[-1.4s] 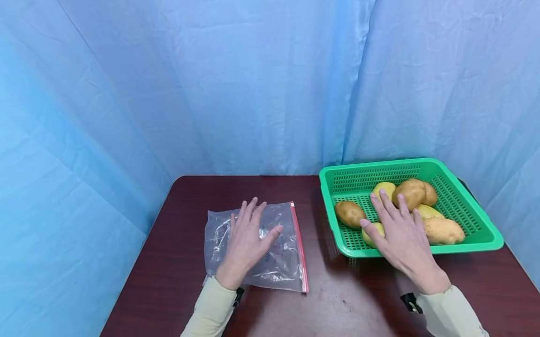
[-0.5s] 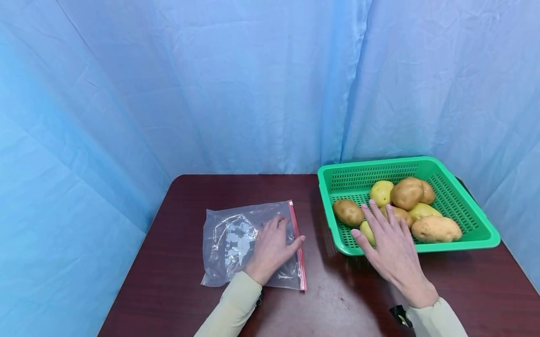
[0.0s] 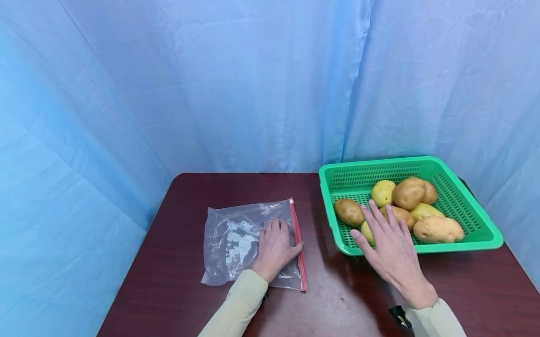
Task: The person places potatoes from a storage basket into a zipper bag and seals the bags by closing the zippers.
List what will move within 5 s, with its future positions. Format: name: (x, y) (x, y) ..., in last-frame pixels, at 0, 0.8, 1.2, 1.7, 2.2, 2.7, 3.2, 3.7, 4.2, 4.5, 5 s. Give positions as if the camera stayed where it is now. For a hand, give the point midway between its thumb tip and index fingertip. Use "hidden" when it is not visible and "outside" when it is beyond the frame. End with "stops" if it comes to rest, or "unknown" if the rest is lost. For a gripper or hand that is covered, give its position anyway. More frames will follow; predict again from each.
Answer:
clear zipper bag with red seal: (254, 243) (250, 239) (256, 239) (260, 237) (277, 224) (283, 223) (283, 243) (294, 240) (289, 240) stops
left hand: (298, 237) (286, 232) (289, 229) (290, 229) (279, 222) (268, 227) (290, 229) (297, 228) stops
right hand: (360, 218) (349, 217) (324, 212) (303, 222) (323, 217) (341, 213) (331, 225) (342, 227) (361, 219) (393, 215) (429, 213)

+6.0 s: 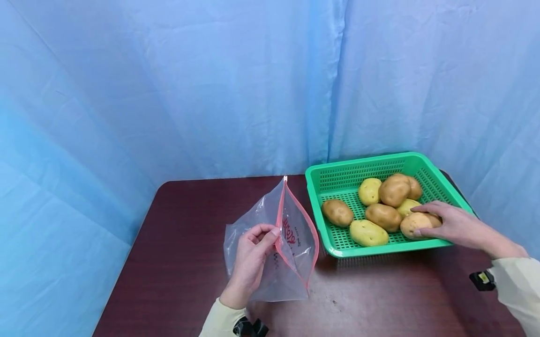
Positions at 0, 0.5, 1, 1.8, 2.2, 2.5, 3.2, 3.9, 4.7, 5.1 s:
clear zipper bag with red seal: (272, 245) (271, 245) (271, 245) (276, 242) (280, 242) (282, 243) (284, 245) (286, 244) (281, 251) (280, 251)
long light tan potato: (423, 226) (424, 217) (413, 215) (396, 218) (379, 227) (361, 224) (326, 222) (298, 243) (242, 270) (241, 270)
left hand: (283, 229) (282, 228) (284, 227) (292, 224) (298, 224) (301, 224) (303, 226) (298, 224) (294, 231) (294, 231)
right hand: (415, 220) (419, 211) (413, 210) (400, 212) (383, 222) (368, 218) (335, 213) (329, 219) (365, 203) (363, 211)

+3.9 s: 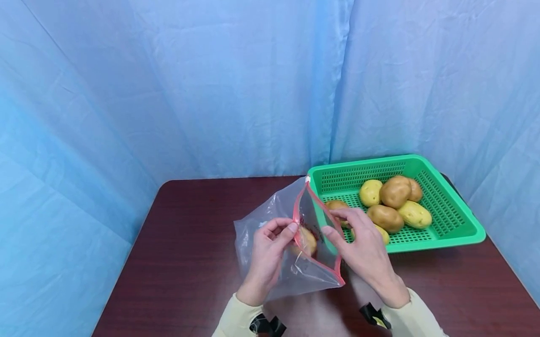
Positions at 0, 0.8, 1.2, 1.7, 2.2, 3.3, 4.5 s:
long light tan potato: (302, 242) (246, 268) stops
oval yellow potato: (370, 234) (370, 234) (370, 234) (370, 234) (370, 234) (369, 233) (366, 215)
right hand: (330, 220) (366, 204) (364, 212) (365, 217) (364, 221) (362, 230) (370, 207)

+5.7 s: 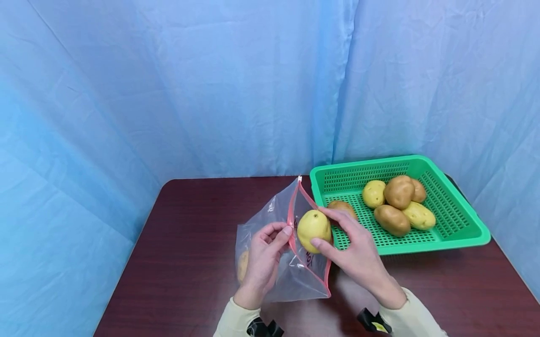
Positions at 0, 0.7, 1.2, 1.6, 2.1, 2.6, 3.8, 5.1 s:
long light tan potato: (247, 267) (253, 274) (257, 281) (261, 281) stops
oval yellow potato: (314, 231) (270, 250) (263, 262) hidden hidden hidden hidden hidden
smooth oblong brown potato: (391, 220) (391, 220) (391, 220) (391, 220) (391, 220) (391, 220) (384, 238) (389, 224)
left hand: (296, 227) (272, 216) (279, 228) stops
right hand: (320, 223) (320, 220) (311, 227) (327, 222) (370, 213) (378, 216) (374, 225) (383, 211)

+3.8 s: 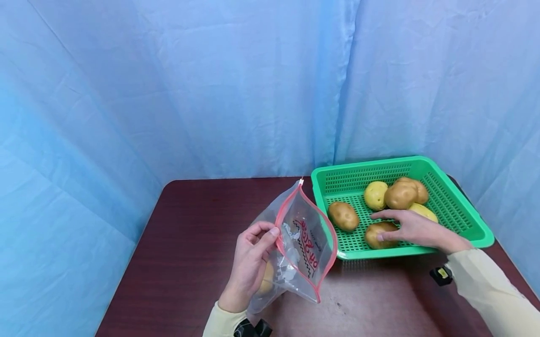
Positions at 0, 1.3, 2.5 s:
smooth oblong brown potato: (382, 236) (387, 221) (378, 214)
right hand: (376, 226) (384, 212) (385, 204)

